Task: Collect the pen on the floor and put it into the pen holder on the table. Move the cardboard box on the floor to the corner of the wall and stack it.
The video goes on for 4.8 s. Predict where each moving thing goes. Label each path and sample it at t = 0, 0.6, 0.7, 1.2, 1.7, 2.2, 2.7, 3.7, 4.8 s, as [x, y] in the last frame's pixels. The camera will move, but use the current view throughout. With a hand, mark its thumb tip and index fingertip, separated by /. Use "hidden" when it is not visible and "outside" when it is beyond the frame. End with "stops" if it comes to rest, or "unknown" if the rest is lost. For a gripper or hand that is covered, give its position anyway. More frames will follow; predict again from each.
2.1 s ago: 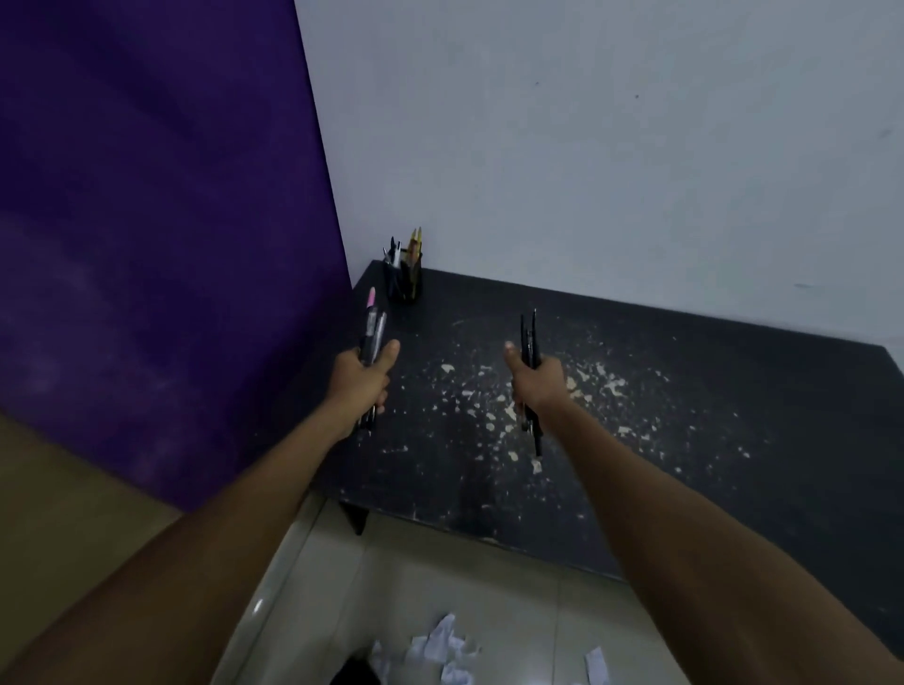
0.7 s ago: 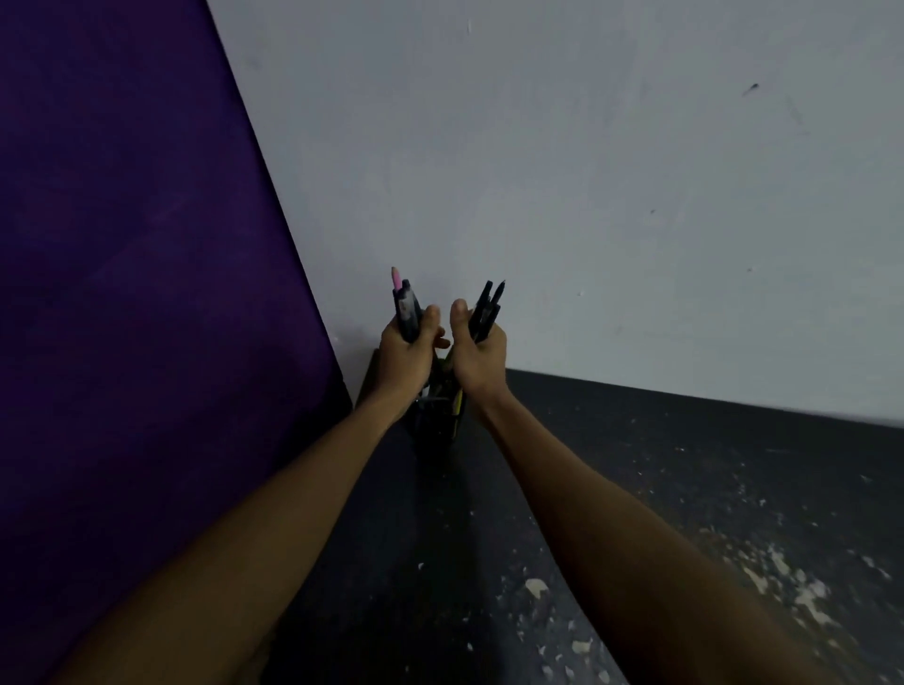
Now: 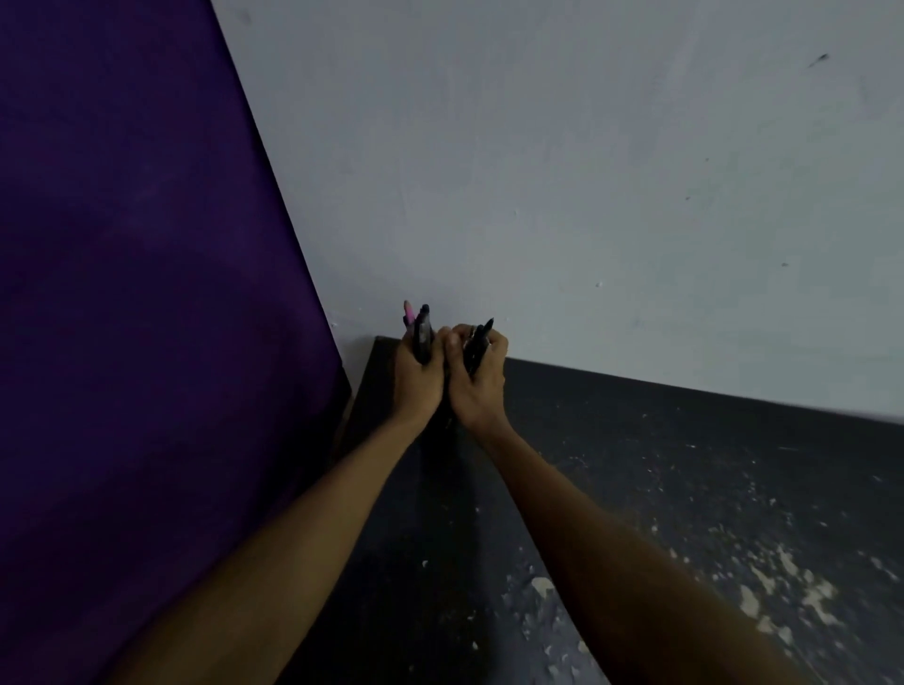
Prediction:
left hand: [440, 334]/[434, 336] [459, 345]/[425, 304] [461, 340]/[436, 309] [424, 318]/[420, 305] [436, 311]/[416, 321] [414, 321]/[373, 347] [418, 574]/[392, 561] outside unknown
right hand: [448, 333]/[450, 321] [435, 343]/[456, 307] [446, 335]/[452, 308] [449, 339]/[469, 298] [452, 350]/[459, 304] [513, 379]/[534, 339] [567, 546]/[564, 476] outside unknown

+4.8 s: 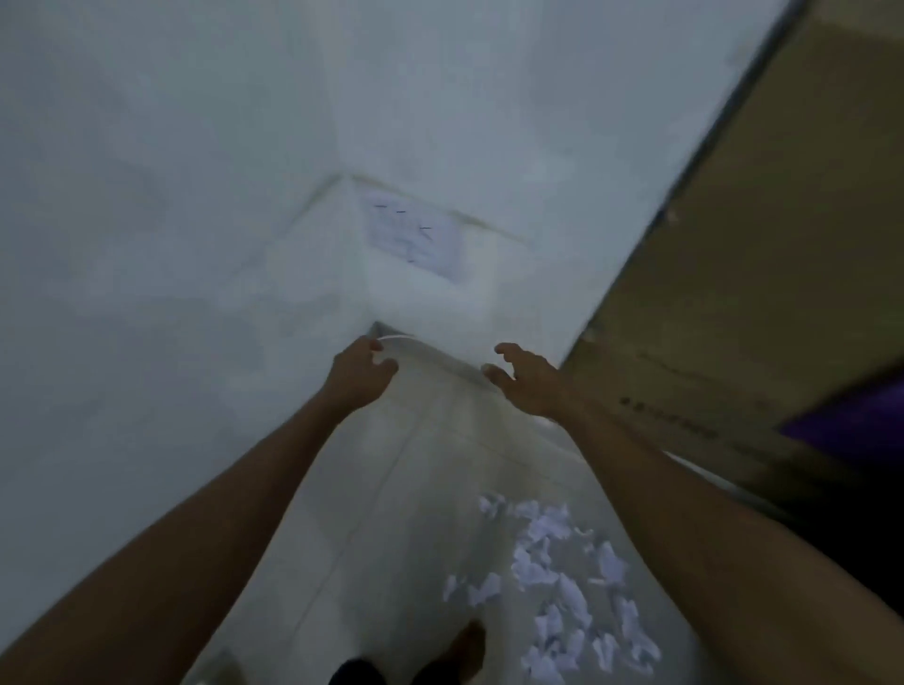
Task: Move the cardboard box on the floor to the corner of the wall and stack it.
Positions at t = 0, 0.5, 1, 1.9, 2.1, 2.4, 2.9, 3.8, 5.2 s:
left hand: [395, 361]/[379, 348] [4, 616]/outside outside outside outside outside outside outside outside
right hand: [483, 367]/[497, 349] [181, 520]/[204, 479] [117, 575]/[146, 524] outside outside outside outside outside outside

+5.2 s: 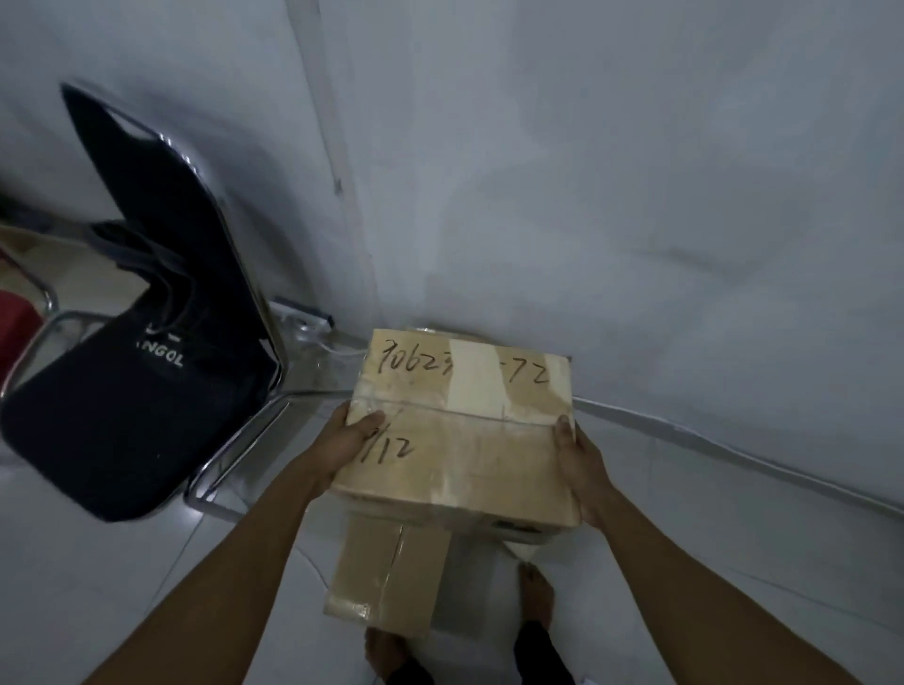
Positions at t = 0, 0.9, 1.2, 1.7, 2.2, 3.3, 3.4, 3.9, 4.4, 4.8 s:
brown cardboard box with handwritten numbers: [459, 431] [797, 493] outside outside outside outside outside outside outside [903, 599]
left hand: [382, 412]/[370, 407] [705, 415]/[690, 403] [857, 442]/[821, 432] outside outside outside outside outside outside outside/[845, 527]
right hand: [564, 414]/[555, 417] outside outside outside outside outside outside outside outside outside

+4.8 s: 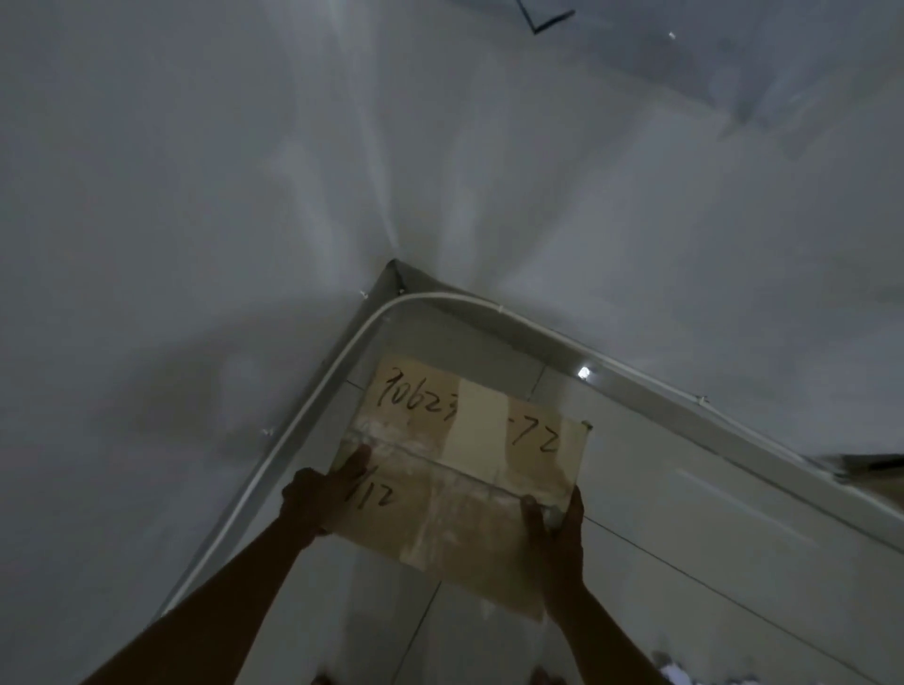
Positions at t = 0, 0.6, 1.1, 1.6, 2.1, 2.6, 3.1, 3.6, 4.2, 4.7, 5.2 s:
brown cardboard box with handwritten numbers: [453, 480] [462, 399] [440, 401] stops
left hand: [372, 447]/[335, 486] [361, 392]/[335, 407] [336, 420]/[292, 379] unknown
right hand: [521, 492]/[561, 473] [512, 410]/[550, 415] [498, 414]/[555, 372] unknown

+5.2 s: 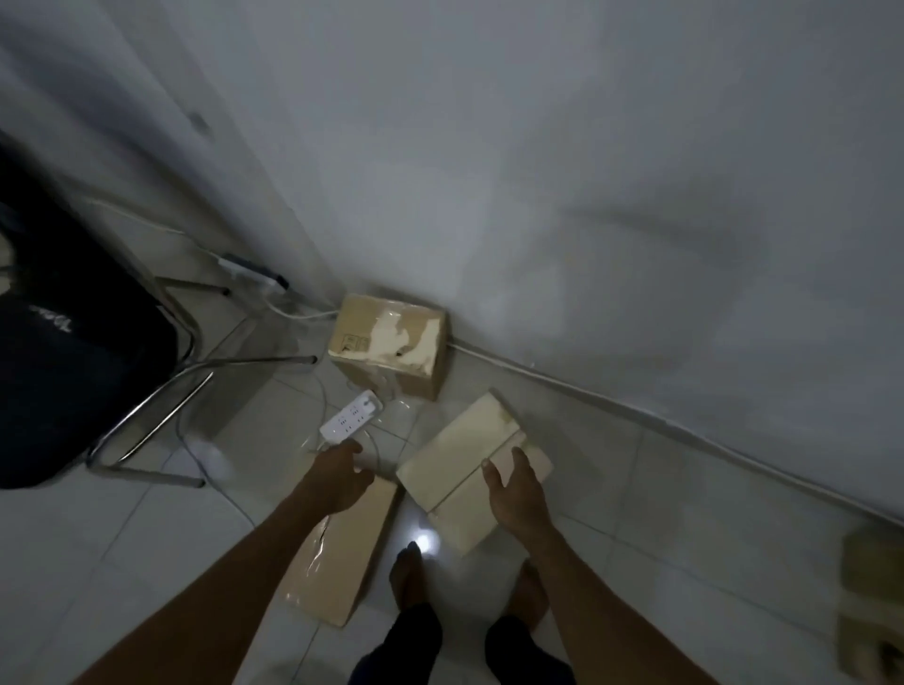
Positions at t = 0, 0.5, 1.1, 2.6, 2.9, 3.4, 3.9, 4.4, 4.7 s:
flat cream cardboard box: [470, 472] [470, 472] [470, 478] [616, 455] [657, 475] [776, 530] outside outside outside
left hand: [369, 474]/[357, 448] [435, 430]/[426, 414] [456, 432]/[445, 432] [541, 378]/[523, 393] [575, 374]/[545, 374] [716, 406]/[681, 371] outside outside outside
right hand: [485, 461]/[516, 448] [520, 460]/[545, 468] [522, 481]/[525, 496] [809, 468]/[815, 470] [888, 472]/outside outside outside outside outside

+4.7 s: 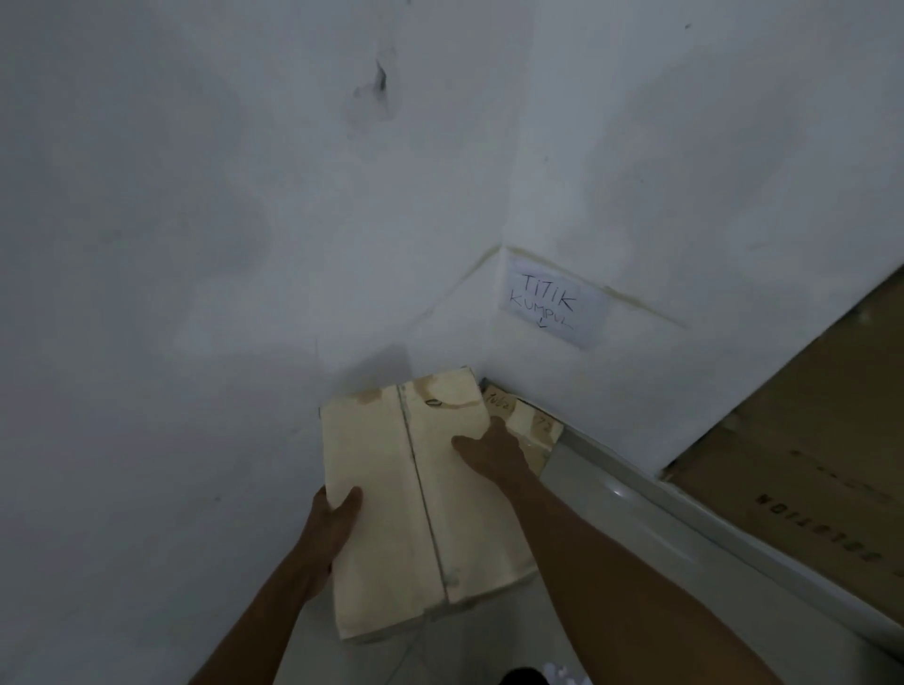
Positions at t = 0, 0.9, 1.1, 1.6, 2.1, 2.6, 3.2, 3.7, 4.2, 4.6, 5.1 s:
flat cream cardboard box: [422, 501] [527, 375] [525, 365] [524, 375] [513, 396] [506, 409] [506, 394] [515, 393] stops
left hand: [359, 482]/[357, 482] [481, 369]/[458, 377] [485, 359]/[459, 369] [492, 381]/[485, 391] [493, 407]/[488, 415] [489, 423]/[481, 434] [491, 410]/[477, 425] [480, 352]/[459, 350] [469, 307]/[445, 297] [432, 301]/[406, 292] [402, 377]/[360, 374]
right hand: [453, 434]/[492, 418] [544, 338]/[565, 333] [541, 331]/[560, 326] [529, 347]/[544, 337] [516, 379]/[531, 363] [519, 408]/[529, 379] [526, 394]/[530, 370] [515, 347]/[520, 333] [502, 292]/[501, 273] [487, 285]/[481, 263] [437, 336]/[412, 308]

